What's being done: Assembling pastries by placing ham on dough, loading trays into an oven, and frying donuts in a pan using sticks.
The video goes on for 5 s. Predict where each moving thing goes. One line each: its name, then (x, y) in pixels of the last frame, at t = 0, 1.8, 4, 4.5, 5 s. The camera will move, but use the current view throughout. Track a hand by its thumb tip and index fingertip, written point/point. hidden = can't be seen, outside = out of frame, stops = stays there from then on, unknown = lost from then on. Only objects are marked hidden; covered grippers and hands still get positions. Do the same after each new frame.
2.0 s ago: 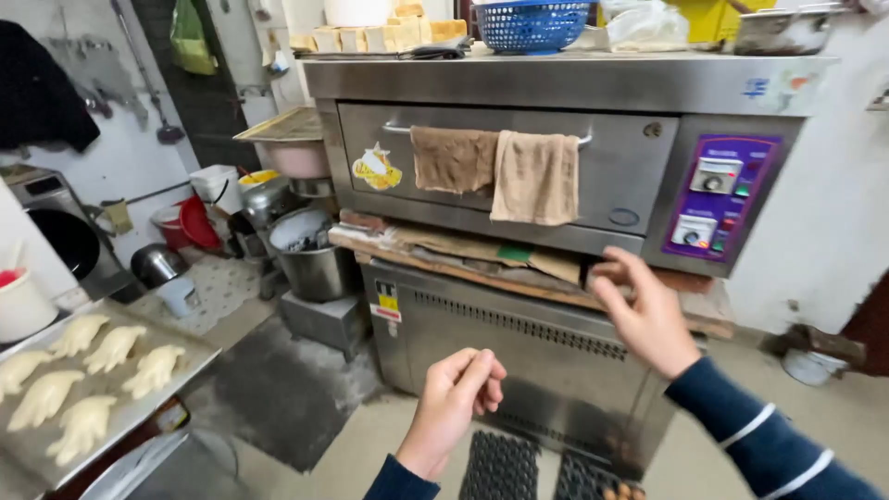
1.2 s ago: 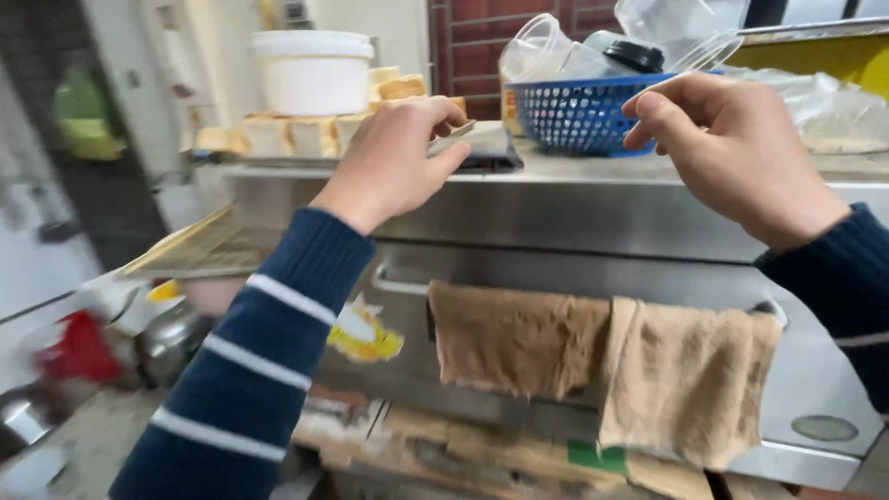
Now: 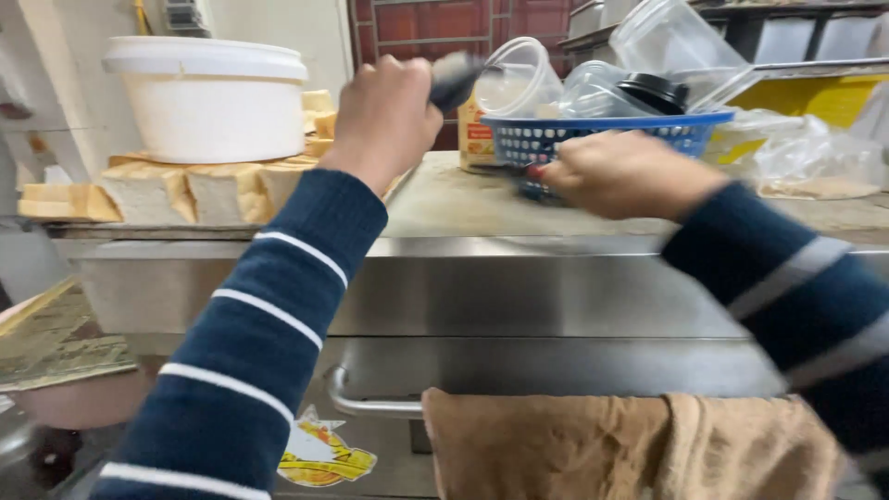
dark grey pot holder: (450, 81) (393, 399) hidden hidden outside
red-handled pliers: (525, 174) outside (490, 427) outside outside
steel oven door: (528, 417) (564, 422) outside stops
baking tray with two sesame buns: hidden hidden (415, 359) (394, 483) outside
left hand: (419, 108)/(415, 98) (373, 403)/(374, 376) unknown
right hand: (536, 178)/(575, 187) outside (480, 417)/(495, 434) outside outside

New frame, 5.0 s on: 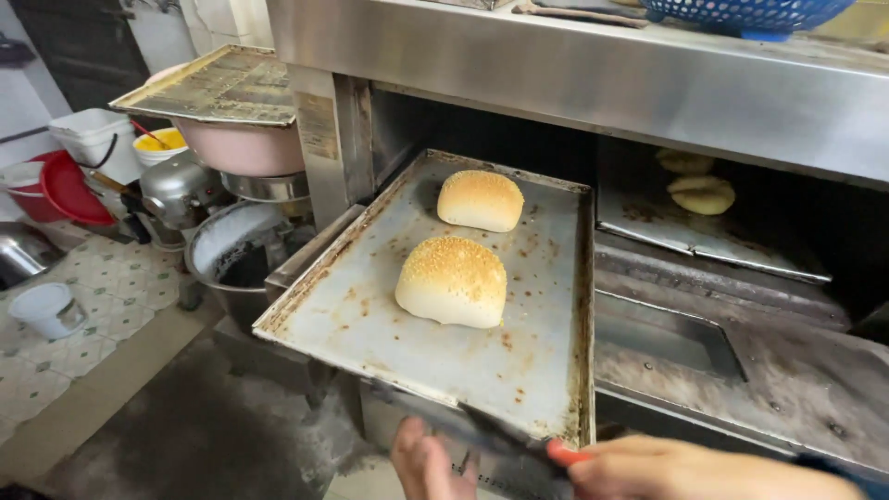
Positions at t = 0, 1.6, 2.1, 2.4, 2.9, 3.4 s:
dark grey pot holder: (438, 424) hidden (293, 304) (209, 338) (498, 470) (515, 455)
red-handled pliers: (545, 450) outside outside outside outside outside
baking tray with two sesame buns: (451, 278) (424, 368) (563, 376) (542, 358) (546, 352) (561, 347)
right hand: outside/(576, 475) (786, 492)/outside outside outside outside outside

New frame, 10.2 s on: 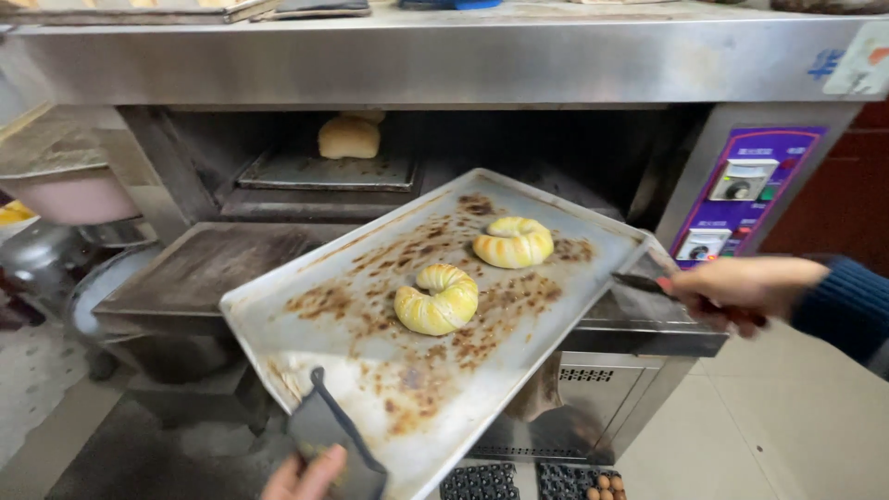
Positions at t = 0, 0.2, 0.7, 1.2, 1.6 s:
dark grey pot holder: (333, 442) (253, 385) (106, 357) (421, 423) (463, 384)
red-handled pliers: (670, 289) (692, 343) (632, 417) (736, 333) (721, 287)
baking tray with two croissants: (444, 306) (460, 295) (456, 290) stops
left hand: (337, 450)/(334, 433) (255, 387)/(269, 377) (101, 367)/(106, 402) (433, 458)/(410, 439) (463, 393)/(467, 403)
right hand: (659, 279)/(703, 313) (681, 333)/(739, 376) (645, 415)/(679, 464) (754, 334)/(753, 376) (713, 279)/(755, 295)

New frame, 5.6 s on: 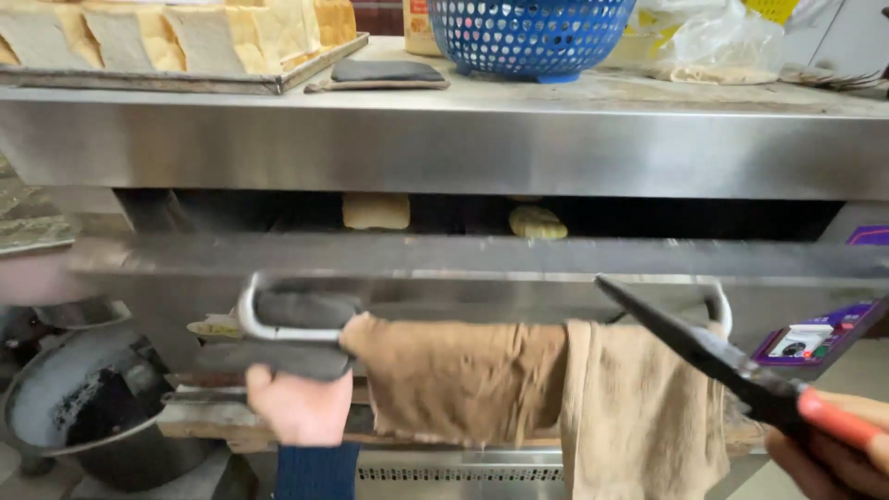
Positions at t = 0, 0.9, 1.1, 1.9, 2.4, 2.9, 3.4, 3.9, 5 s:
dark grey pot holder: (294, 333) (298, 300) (306, 270) (361, 62) (361, 62) hidden hidden hidden hidden
red-handled pliers: (778, 396) (634, 285) (621, 261) (410, 27) (357, 41) hidden hidden hidden hidden
steel oven door: (479, 306) (473, 286) (473, 286) (473, 286) (473, 286) (473, 286) hidden hidden hidden
left hand: (266, 349)/(284, 307) (285, 315)/(278, 295) unknown
right hand: (786, 382)/(825, 480) (665, 309)/(661, 361) (652, 269)/(606, 290) (411, 40)/(456, 72) (401, 75)/(418, 93) outside unknown

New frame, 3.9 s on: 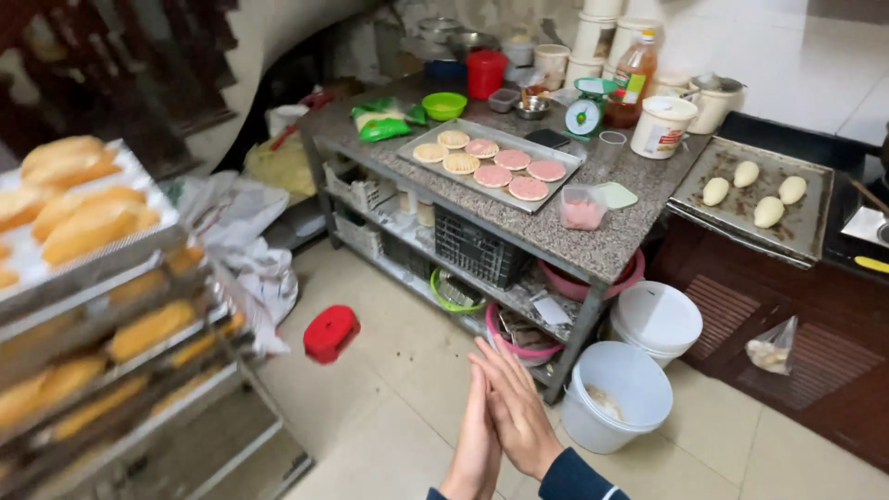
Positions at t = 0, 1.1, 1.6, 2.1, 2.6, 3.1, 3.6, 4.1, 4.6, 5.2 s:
bunch of ham slices: hidden (578, 211) (583, 220) (571, 185) (503, 138) (484, 139) (482, 140) (490, 150) stops
left hand: (485, 375)/(492, 356) (481, 156)/(487, 161) (495, 148)/(501, 156) (516, 139)/(522, 145) (500, 127)/(503, 129) (479, 134)/(479, 133) (478, 134)/(476, 133) (479, 144)/(477, 148) (476, 146)/(471, 148) (484, 140)/(485, 142)
right hand: (492, 388)/(470, 350) (577, 210)/(575, 211) (577, 222)/(586, 225) (574, 183)/(571, 184) (507, 139)/(504, 147) (487, 142)/(489, 144) (485, 142)/(486, 145) (491, 146)/(490, 151) stops

